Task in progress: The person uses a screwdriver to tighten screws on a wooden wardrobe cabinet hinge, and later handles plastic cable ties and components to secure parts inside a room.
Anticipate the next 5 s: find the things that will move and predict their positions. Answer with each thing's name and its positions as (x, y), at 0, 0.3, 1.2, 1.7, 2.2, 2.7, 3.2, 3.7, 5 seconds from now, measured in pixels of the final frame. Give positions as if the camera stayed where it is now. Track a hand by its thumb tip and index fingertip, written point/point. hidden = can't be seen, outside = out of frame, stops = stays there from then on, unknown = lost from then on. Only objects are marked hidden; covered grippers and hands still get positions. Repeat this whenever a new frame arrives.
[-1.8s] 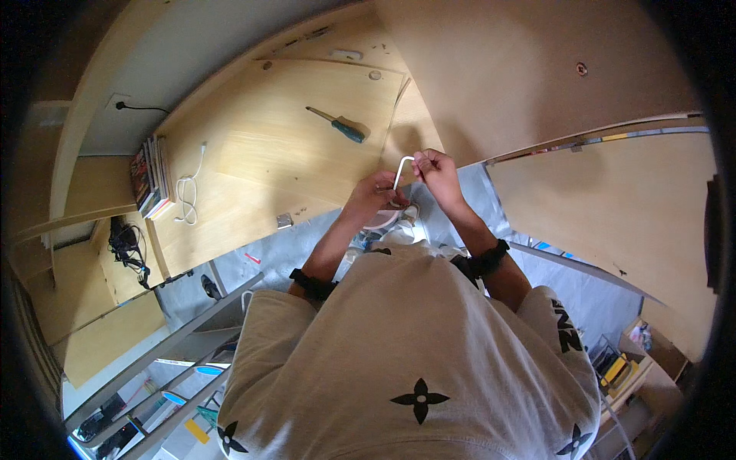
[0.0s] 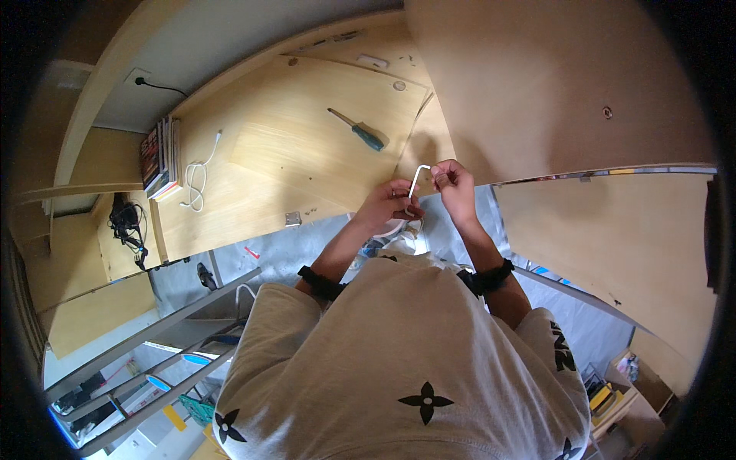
silver U-shaped cabinet handle: (414, 183) (405, 180) (400, 173) (399, 170) (400, 169) (398, 167) (401, 183) (384, 196) (375, 191)
left hand: (411, 199)/(418, 188) (405, 195)/(411, 182) (402, 184)/(406, 176) (401, 182)/(404, 174) (404, 181)/(407, 174) (402, 180)/(405, 173) (398, 193)/(405, 187) (389, 206)/(391, 201) (397, 209)/(391, 200)
right hand: (435, 166)/(433, 173) (440, 169)/(439, 170) (416, 188)/(415, 198) (418, 189)/(413, 189) (419, 187)/(416, 187) (422, 189)/(421, 190) (423, 195)/(422, 193) (409, 206)/(409, 202) (405, 199)/(401, 201)

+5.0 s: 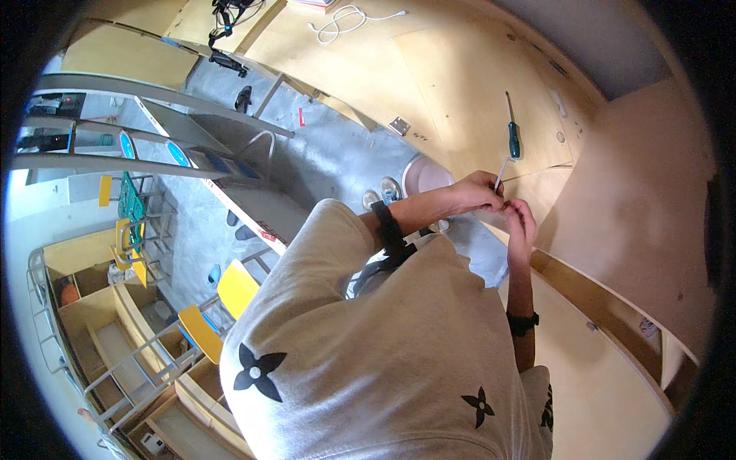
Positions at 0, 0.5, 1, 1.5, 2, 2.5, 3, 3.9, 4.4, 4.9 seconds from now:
silver U-shaped cabinet handle: (499, 178) (502, 195) (515, 265) (519, 323) (518, 382) (525, 383) (528, 372) (529, 365) (540, 357) (547, 348)
wooden wardrobe door: (587, 368) (587, 368) (587, 368) (587, 368) (587, 368) (587, 368) (601, 392) (583, 388) (594, 387) (599, 383)
left hand: (500, 207)/(501, 196) (502, 209)/(500, 201) (521, 231)/(516, 229) (516, 327)/(512, 324) (513, 383)/(517, 383) (522, 381)/(520, 383) (525, 370)/(524, 371) (528, 367)/(526, 368) (540, 359)/(537, 360) (547, 350)/(544, 351)
right hand: (512, 206)/(508, 205) (505, 205)/(499, 216) (529, 259)/(529, 258) (507, 350)/(509, 344) (496, 395)/(496, 392) (510, 403)/(512, 400) (517, 389)/(523, 391) (526, 382)/(525, 380) (530, 390)/(530, 387) (532, 391)/(533, 389)

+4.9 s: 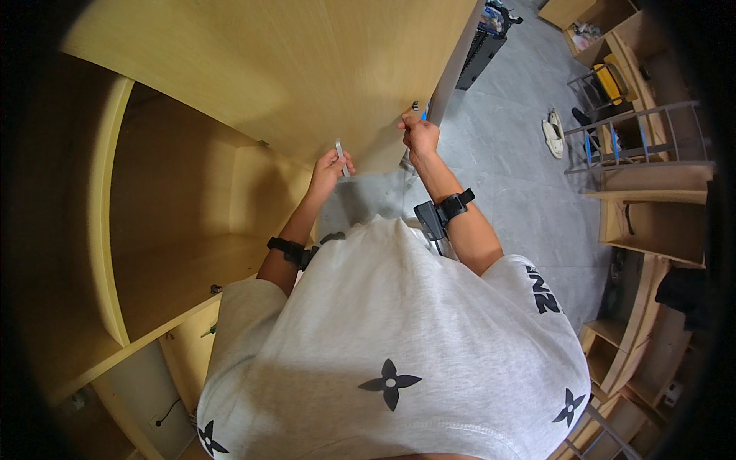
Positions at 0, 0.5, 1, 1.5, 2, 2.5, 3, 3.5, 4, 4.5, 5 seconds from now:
silver U-shaped cabinet handle: (342, 158) (349, 158) (378, 170) (374, 163) (370, 164) (349, 174) (355, 173) (356, 179) (354, 215) (351, 248) (250, 308)
wooden wardrobe door: (299, 69) (288, 63) (290, 65) (290, 65) (290, 65) (290, 65) (292, 62) (303, 69) (343, 85) (278, 106) (251, 164)
left hand: (344, 156)/(349, 156) (351, 157)/(356, 157) (394, 165)/(394, 167) (391, 161)/(391, 161) (388, 160)/(388, 158) (365, 167)/(365, 171) (369, 168)/(370, 171) (370, 172)/(371, 176) (357, 206)/(357, 200) (350, 242)/(350, 235) (254, 305)/(258, 307)
right hand: (407, 119)/(404, 120) (407, 117)/(410, 125) (398, 169)/(393, 138) (399, 161)/(397, 158) (403, 152)/(402, 147) (408, 136)/(407, 136) (406, 134)/(406, 136) (405, 132)/(423, 134) (392, 168)/(404, 154) (366, 211)/(376, 199) (345, 235)/(363, 230)

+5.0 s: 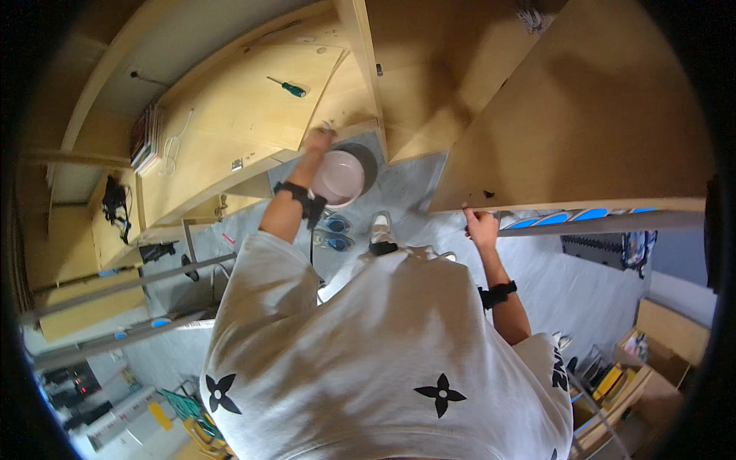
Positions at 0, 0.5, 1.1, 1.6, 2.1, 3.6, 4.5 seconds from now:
silver U-shaped cabinet handle: (327, 128) hidden hidden (423, 200) (487, 220) (456, 249) (485, 187)
wooden wardrobe door: (575, 127) (539, 121) (539, 121) (539, 121) (500, 94) (462, 72) (482, 101)
green-handled screwdriver: (287, 86) (296, 79) (282, 106) (288, 107) stops
left hand: (334, 130)/(329, 135) (312, 80)/(308, 92) (295, 115)/(282, 121) (418, 203)/(416, 202) (448, 180)/(448, 179) (455, 190)/(455, 182) (465, 183)/(464, 183)
right hand: (466, 205)/(469, 219) (453, 250)/(452, 255) (406, 208)/(410, 207) (424, 207)/(425, 204) (493, 220)/(494, 216) (462, 252)/(456, 247) (473, 196)/(472, 193)

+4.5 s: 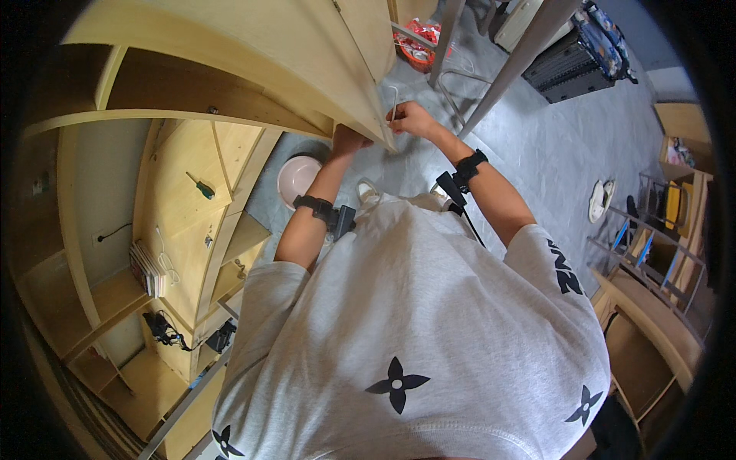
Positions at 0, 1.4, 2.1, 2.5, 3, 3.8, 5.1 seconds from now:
wooden wardrobe door: (299, 52) (301, 51) (392, 34) (340, 56) (299, 57) (273, 54) (270, 51)
left hand: (370, 120)/(371, 120) (371, 115)/(375, 121) (376, 122)/(383, 125) (379, 134)/(383, 134) (373, 118)/(376, 121) (383, 117)/(382, 123) (386, 116)/(391, 120)
right hand: (390, 123)/(389, 121) (391, 124)/(388, 118) (398, 121)/(392, 115) (392, 124)/(389, 119) (393, 123)/(391, 116) (401, 123)/(397, 116) (409, 119)/(408, 115)

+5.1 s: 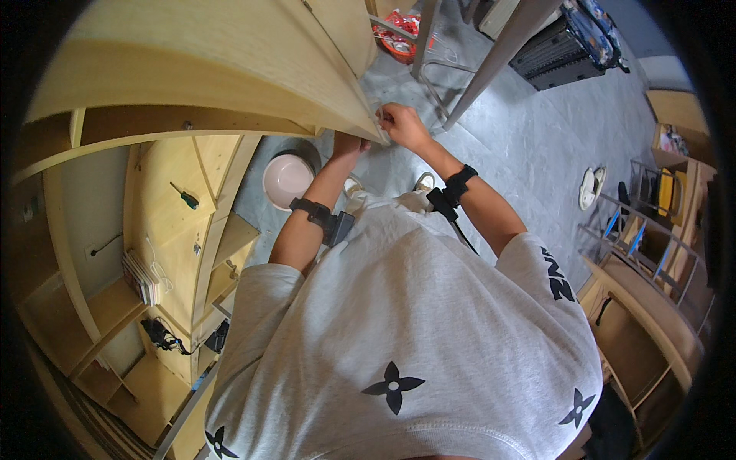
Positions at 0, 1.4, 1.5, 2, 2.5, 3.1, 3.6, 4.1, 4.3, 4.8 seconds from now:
silver U-shaped cabinet handle: (381, 115) (376, 112) (377, 112) (376, 110) (378, 109) (379, 106) (381, 105) (382, 95) (377, 94) (382, 100)
wooden wardrobe door: (236, 63) (229, 58) (233, 54) (231, 53) (249, 45) (233, 50) (226, 54) (222, 59) (216, 63) (209, 80)

